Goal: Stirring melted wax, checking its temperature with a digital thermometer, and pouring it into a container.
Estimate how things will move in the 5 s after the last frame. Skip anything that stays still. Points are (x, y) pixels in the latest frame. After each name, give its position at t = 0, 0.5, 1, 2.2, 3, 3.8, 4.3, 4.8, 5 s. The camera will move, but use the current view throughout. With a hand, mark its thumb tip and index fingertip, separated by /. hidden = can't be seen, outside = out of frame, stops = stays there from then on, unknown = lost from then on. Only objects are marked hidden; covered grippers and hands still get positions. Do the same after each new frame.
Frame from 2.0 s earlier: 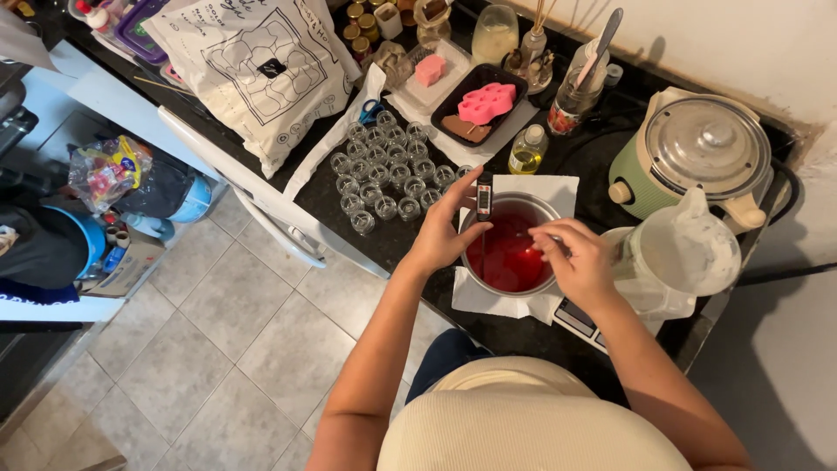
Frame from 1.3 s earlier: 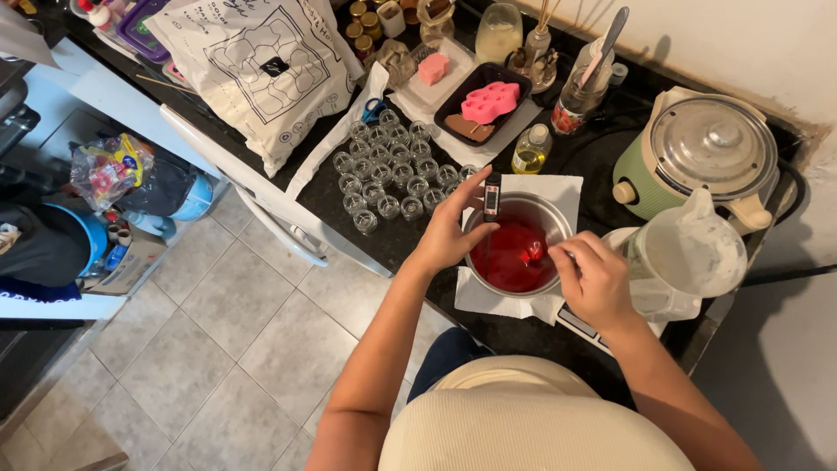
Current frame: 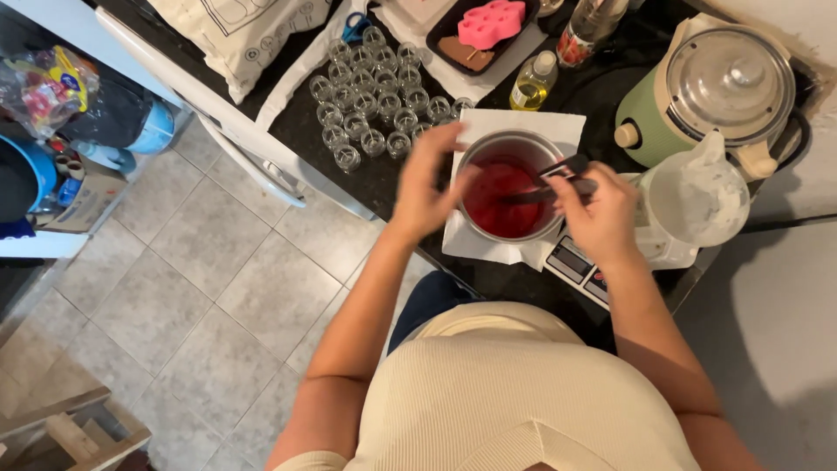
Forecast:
digital probe thermometer: (555, 173) (525, 213) (528, 209) (541, 206) (527, 220) (531, 220) (526, 216) (537, 197) (530, 215)
metal table knife: (539, 195) (513, 217) (511, 208) (529, 203) (513, 216) (514, 220) (510, 216) (522, 195) (511, 216)
left hand: (478, 169)/(464, 125) (426, 179)/(426, 176) stops
right hand: (552, 177)/(564, 187) (522, 223)/(523, 202) (528, 219)/(533, 204) (539, 216)/(545, 200) (528, 231)/(531, 211) (534, 228)/(539, 212) (529, 221)/(532, 207) (537, 205)/(541, 191) (529, 218)/(533, 204)

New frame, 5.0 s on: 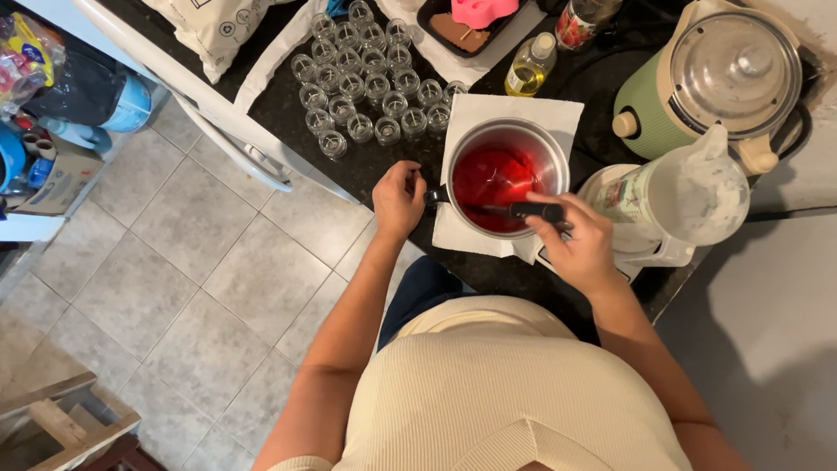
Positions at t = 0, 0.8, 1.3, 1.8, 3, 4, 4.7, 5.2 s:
digital probe thermometer: (524, 209) (547, 203) (514, 208) (537, 209) (553, 191) (539, 205) (508, 152) (501, 126)
metal table knife: (505, 211) (531, 202) (497, 208) (521, 203) (538, 188) (521, 206) (506, 186) (502, 171)
left hand: (416, 174)/(417, 169) (416, 175)/(417, 170) (415, 175)/(417, 170) (416, 174)/(417, 169) (416, 174)/(418, 170) (418, 175)/(419, 170) (476, 155)/(465, 94) (496, 153)/(509, 84)
right hand: (523, 213)/(528, 198) (548, 212)/(554, 199) (513, 215)/(518, 198) (533, 220)/(540, 203) (555, 198)/(562, 184) (535, 213)/(541, 200) (502, 156)/(520, 169) (512, 139)/(514, 141)

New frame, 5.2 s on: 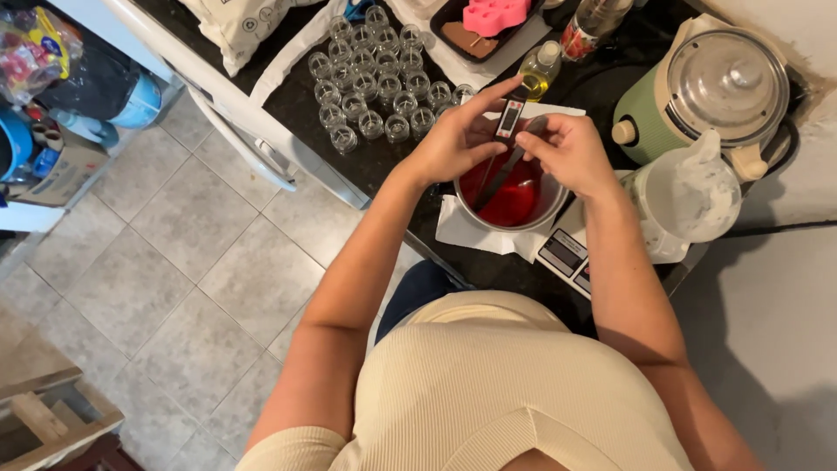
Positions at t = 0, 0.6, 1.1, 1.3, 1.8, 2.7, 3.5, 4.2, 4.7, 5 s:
metal table knife: (507, 167) (544, 160) (547, 209) (554, 170) (552, 215) (552, 167) (538, 180) (553, 209) (524, 197) (553, 186)
left hand: (503, 147)/(519, 79) (503, 145)/(512, 72) (503, 142)/(506, 67) (503, 143)/(503, 67) (500, 140)/(500, 63) (504, 146)/(505, 70) stops
right hand: (518, 137)/(520, 139) (564, 134)/(560, 136) (550, 208)/(544, 203) (564, 170)/(560, 163) (557, 217)/(552, 213) (559, 168)/(555, 164) (544, 178)/(544, 173) (551, 201)/(557, 204) (527, 189)/(526, 187) (554, 183)/(555, 184)

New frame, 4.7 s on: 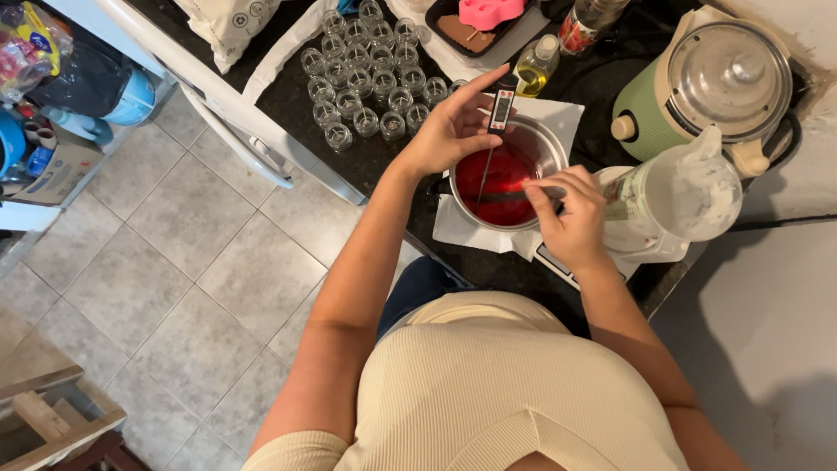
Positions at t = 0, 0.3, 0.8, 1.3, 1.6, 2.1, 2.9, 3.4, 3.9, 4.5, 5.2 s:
metal table knife: (522, 196) (551, 184) (556, 204) (526, 200) (551, 191) (556, 199) (551, 196) (564, 194) (539, 207) (546, 213) (539, 204)
right hand: (525, 188)/(524, 185) (552, 182)/(553, 183) (559, 199)/(561, 202) (537, 191)/(535, 192) (554, 189)/(556, 193) (561, 192)/(564, 195) (551, 195)/(556, 196) (566, 190)/(567, 191) (557, 196)/(554, 196) (544, 211)/(542, 214) (555, 192)/(554, 191)

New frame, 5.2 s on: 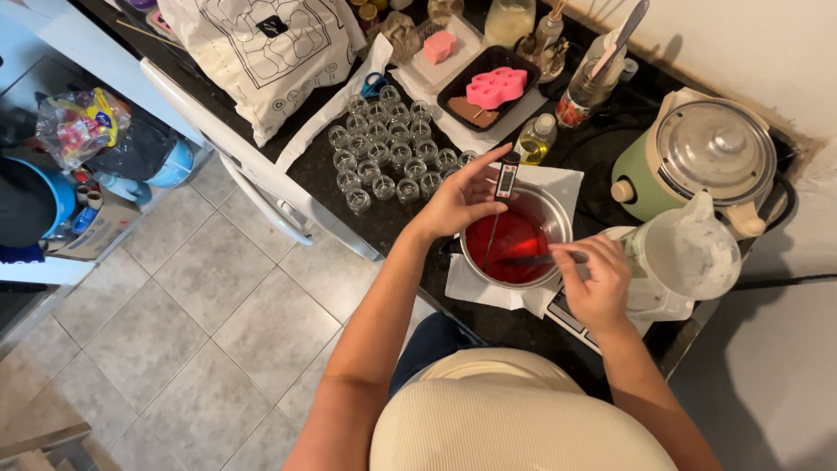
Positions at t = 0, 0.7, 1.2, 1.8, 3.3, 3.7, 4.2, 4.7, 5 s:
metal table knife: (541, 259) (558, 252) (549, 258) (550, 257) (545, 236) (560, 248) (542, 255) (552, 266) (539, 257)
right hand: (555, 248)/(554, 247) (561, 247)/(562, 249) (560, 241)/(559, 247) (561, 240)/(561, 250) (540, 243)/(538, 231) (567, 235)/(571, 243) (558, 242)/(554, 246) (543, 263)/(548, 267) (538, 256)/(537, 257)

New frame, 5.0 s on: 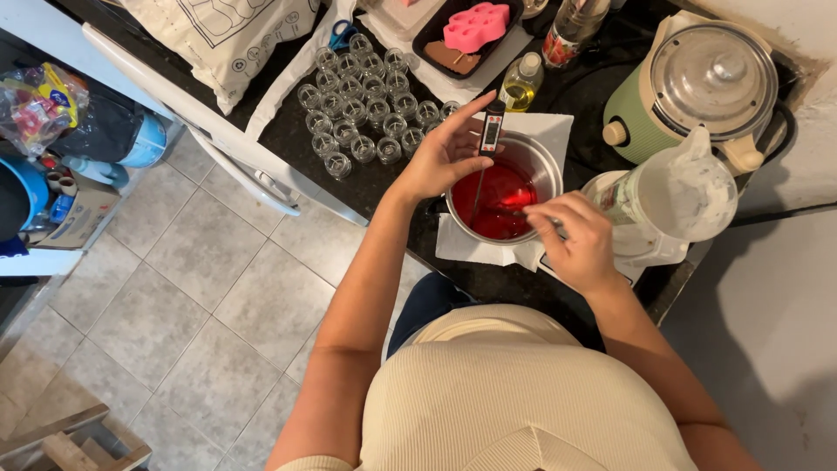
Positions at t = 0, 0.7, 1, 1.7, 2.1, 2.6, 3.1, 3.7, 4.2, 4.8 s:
digital probe thermometer: (489, 136) (488, 139) (488, 138) (488, 138) (488, 138) (488, 138) (490, 140) (511, 152) (508, 141) (521, 144)
metal table knife: (530, 213) (545, 216) (535, 192) (527, 203) (546, 185) (549, 187) (529, 204) (510, 184) stops
left hand: (495, 166)/(489, 96) (495, 166)/(490, 94) (495, 166)/(491, 94) (495, 165)/(489, 94) (495, 165)/(489, 93) (494, 166)/(489, 94) (495, 168)/(489, 95) (506, 181)/(525, 113) (509, 169)/(516, 103) (445, 162)/(444, 139)
right hand: (529, 213)/(528, 214) (556, 194)/(549, 204) (532, 194)/(528, 188) (533, 202)/(526, 201) (548, 186)/(546, 180) (559, 182)/(553, 178) (538, 172)/(538, 173) (518, 141)/(528, 133) (529, 124)/(532, 108) (644, 271)/(634, 232)

